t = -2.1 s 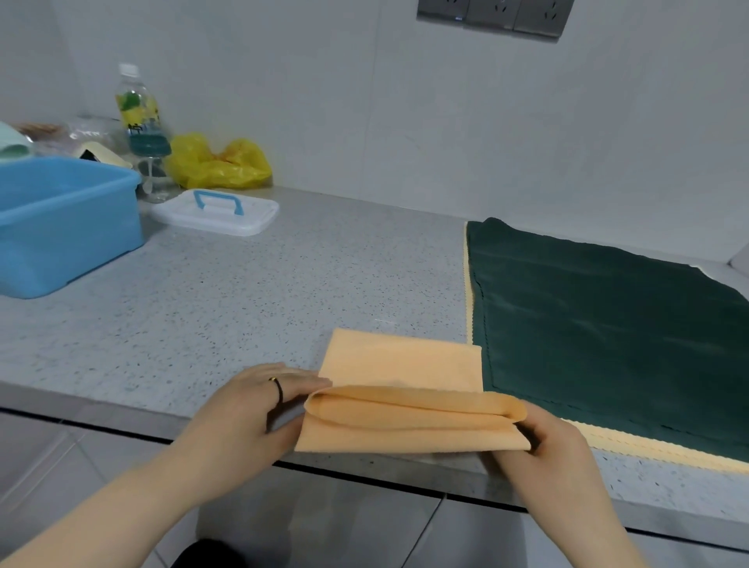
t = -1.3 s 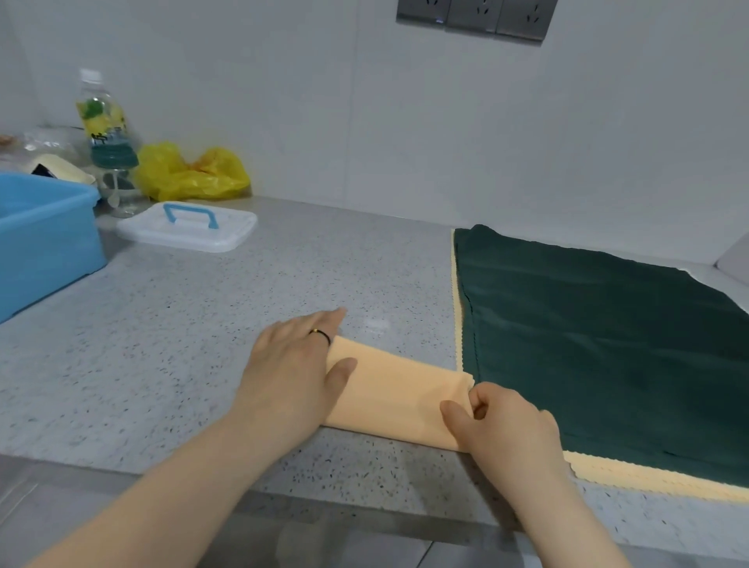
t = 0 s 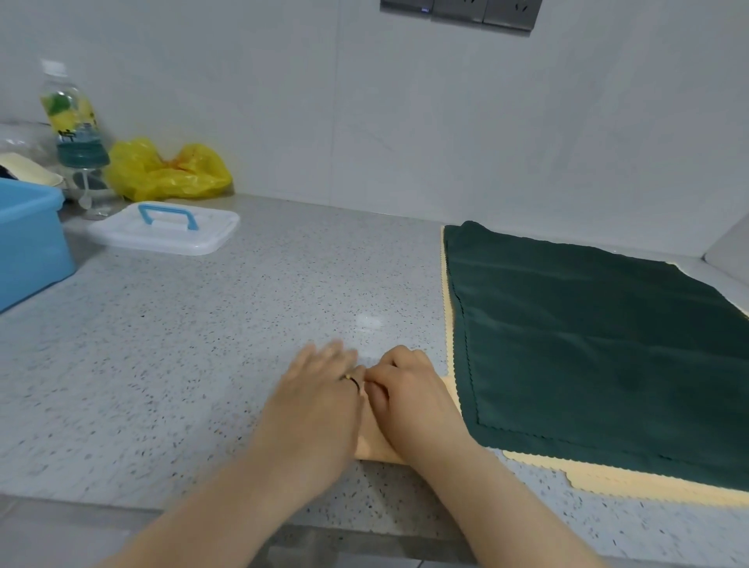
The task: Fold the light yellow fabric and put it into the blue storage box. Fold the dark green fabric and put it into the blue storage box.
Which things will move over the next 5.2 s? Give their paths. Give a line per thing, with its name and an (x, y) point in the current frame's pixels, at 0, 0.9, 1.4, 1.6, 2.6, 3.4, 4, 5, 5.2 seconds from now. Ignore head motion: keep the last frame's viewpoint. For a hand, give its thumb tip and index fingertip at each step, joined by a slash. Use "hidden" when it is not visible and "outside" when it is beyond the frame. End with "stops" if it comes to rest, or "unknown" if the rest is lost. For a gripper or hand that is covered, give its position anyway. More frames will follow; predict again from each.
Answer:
light yellow cloth: (370, 433) (383, 419) (350, 400) (297, 383) outside outside outside hidden hidden
left hand: (360, 375)/(367, 337) (367, 392)/(371, 352) (336, 381)/(306, 380) (284, 328)/(254, 360) outside unknown
right hand: (369, 364)/(355, 371) (394, 401)/(395, 360) (396, 355)/(396, 355) (342, 309)/(336, 332) outside outside outside (493, 421)/(493, 393) (501, 428)/(495, 406)

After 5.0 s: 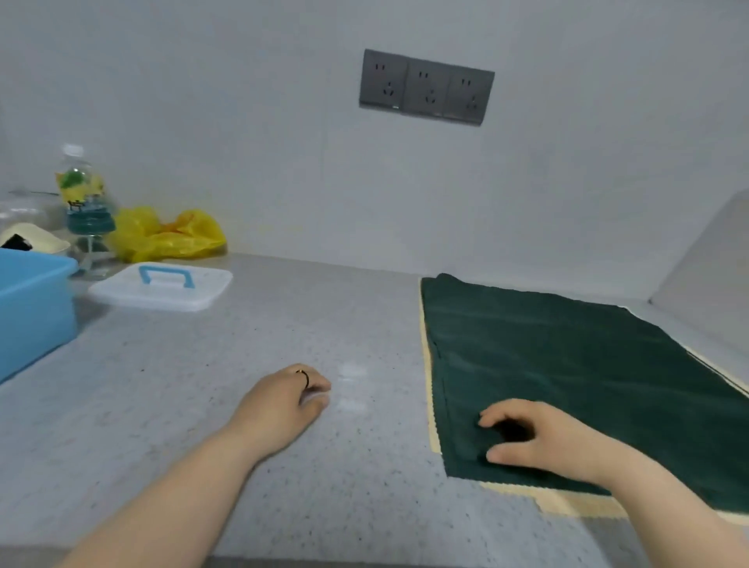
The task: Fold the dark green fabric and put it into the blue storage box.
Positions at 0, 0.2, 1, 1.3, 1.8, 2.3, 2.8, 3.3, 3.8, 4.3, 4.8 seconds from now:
dark green cloth: (562, 369) (562, 369) (585, 375) (557, 367) (403, 366) (389, 394) (375, 376) (365, 363) (365, 365) (366, 356) (365, 357)
left hand: (326, 389)/(330, 377) (326, 395)/(333, 385) (449, 392)/(468, 390) (386, 376)/(378, 383) (216, 420)/(191, 450) (146, 472)/(89, 489) (205, 363)/(165, 373) (211, 341)/(188, 357) (217, 334)/(193, 353) (290, 333)/(294, 310) (334, 391)/(312, 352)
right hand: (474, 457)/(473, 429) (483, 464)/(476, 443) (508, 429)/(491, 412) (545, 428)/(516, 401) (475, 427)/(461, 427) (626, 528)/(638, 524) (540, 379)/(540, 387) (504, 351)/(498, 354) (497, 350)/(494, 352) (458, 337)/(449, 325) (382, 398)/(384, 363)

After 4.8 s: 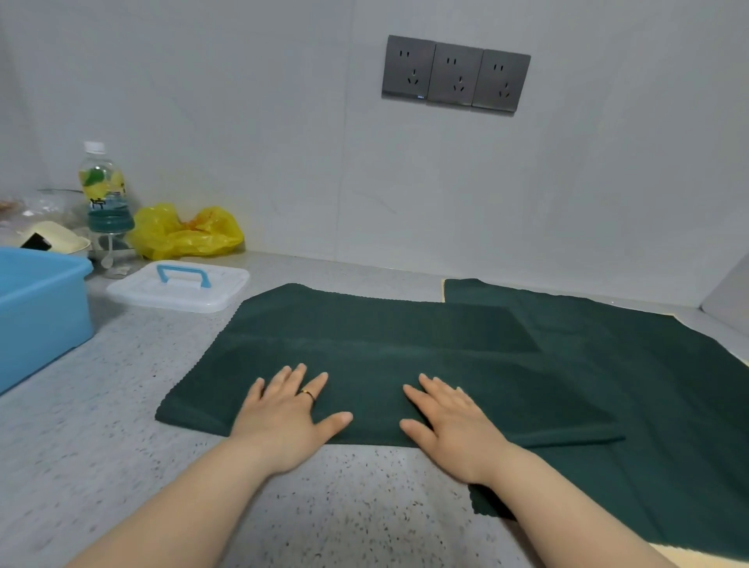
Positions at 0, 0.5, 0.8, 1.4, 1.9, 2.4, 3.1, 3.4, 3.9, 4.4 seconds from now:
dark green cloth: (380, 365) (382, 370) (385, 383) (392, 418) (381, 413) (376, 409) (382, 408) (389, 390) (386, 408) (391, 412)
left hand: (346, 404)/(324, 359) (297, 397)/(271, 356) (285, 418)/(262, 367) (283, 435)/(262, 382) (377, 412)/(364, 368) (377, 416)/(363, 367) (375, 434)/(361, 377) (356, 409)/(362, 370) (336, 439)/(346, 394) (246, 410)/(250, 373)
right hand: (398, 413)/(400, 372) (568, 394)/(587, 385) (569, 410)/(579, 405) (594, 462)/(616, 455) (493, 361)/(497, 349) (453, 324)/(454, 319) (464, 321)/(463, 299) (363, 410)/(357, 375) (374, 447)/(389, 398) (551, 437)/(561, 404)

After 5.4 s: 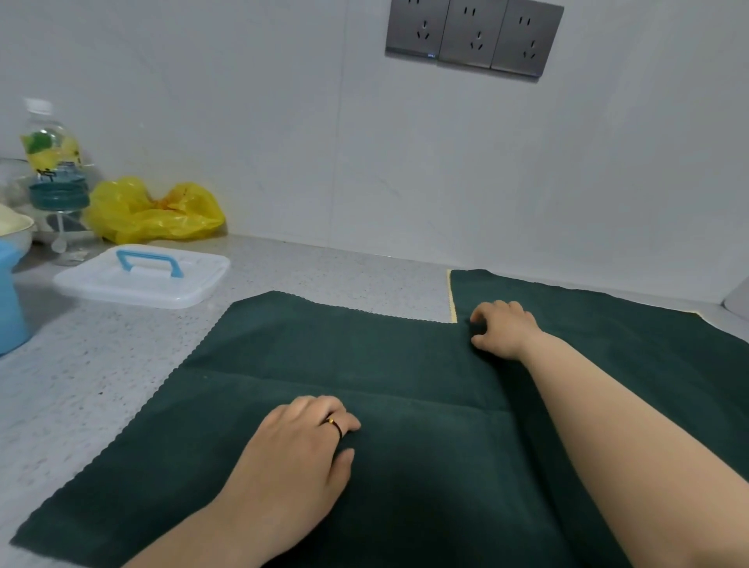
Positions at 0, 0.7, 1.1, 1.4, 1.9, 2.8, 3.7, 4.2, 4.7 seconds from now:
dark green cloth: (386, 422) (418, 421) (418, 439) (415, 462) (420, 500) (427, 505) (398, 484) (407, 482) (348, 468)
left hand: (353, 513)/(360, 469) (345, 351)/(350, 276) (283, 308)/(291, 303) (202, 319)/(233, 304) (114, 439)/(180, 391) (370, 433)/(389, 376) (395, 441)/(399, 390) (292, 414)/(293, 365) (229, 406)/(232, 365)
right hand: (471, 333)/(468, 319) (492, 323)/(502, 324) (551, 350)/(552, 351) (633, 403)/(629, 410) outside outside (409, 433)/(427, 389) (607, 464)/(617, 423) (477, 567)/outside

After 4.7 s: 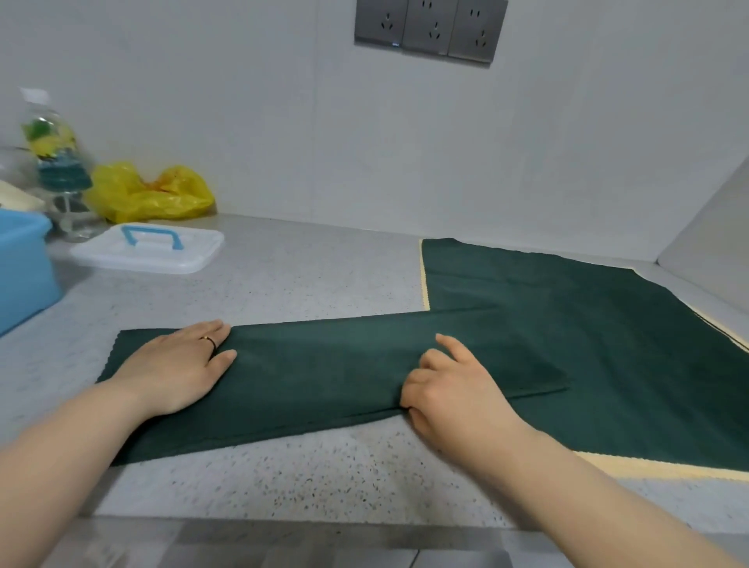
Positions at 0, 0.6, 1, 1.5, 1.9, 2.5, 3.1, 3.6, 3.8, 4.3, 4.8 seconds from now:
dark green cloth: (334, 377) (300, 376) (319, 382) (365, 419) (379, 379) (379, 319) (376, 356) (360, 368) (358, 369) (362, 368) (357, 371)
left hand: (237, 339)/(235, 312) (218, 369)/(221, 355) (241, 391)/(242, 362) (251, 405)/(308, 368) (299, 401)/(332, 380) (320, 394)/(312, 410) (320, 425)/(302, 444) (311, 422)/(281, 472) (300, 388)/(281, 391) (338, 376)/(322, 334) (339, 378)/(327, 335)
right hand: (430, 434)/(431, 431) (368, 395)/(354, 362) (346, 527)/(308, 485) (462, 468)/(500, 513) (486, 365)/(500, 404) (420, 265)/(408, 271) (415, 340)/(404, 348) (396, 356)/(429, 356) (393, 349)/(433, 355) (420, 400)/(445, 405) (373, 340)/(361, 320)

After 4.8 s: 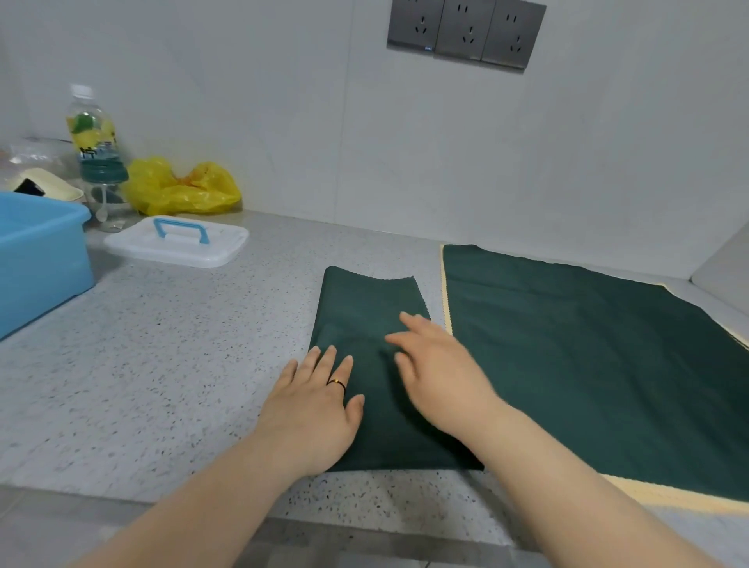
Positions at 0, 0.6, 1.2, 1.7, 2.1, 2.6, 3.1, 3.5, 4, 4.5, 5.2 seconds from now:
dark green cloth: (377, 375) (383, 373) (362, 386) (360, 383) (366, 369) (369, 359) (337, 403) (355, 413) (350, 415) (345, 415) (365, 406)
left hand: (358, 381)/(348, 337) (375, 350)/(372, 311) (351, 374)/(336, 324) (344, 373)/(329, 321) (401, 427)/(406, 362) (370, 384)/(371, 334) (279, 351)/(294, 304) (322, 412)/(348, 379) (286, 376)/(278, 334) (269, 388)/(287, 354) (330, 423)/(343, 364)
right hand: (394, 345)/(383, 324) (387, 357)/(390, 324) (408, 315)/(415, 303) (422, 316)/(434, 311) (419, 294)/(427, 286) (415, 273)/(402, 265) (405, 406)/(386, 418) (411, 441)/(398, 457) (430, 385)/(443, 401) (409, 418)/(371, 380) (368, 536)/(358, 417)

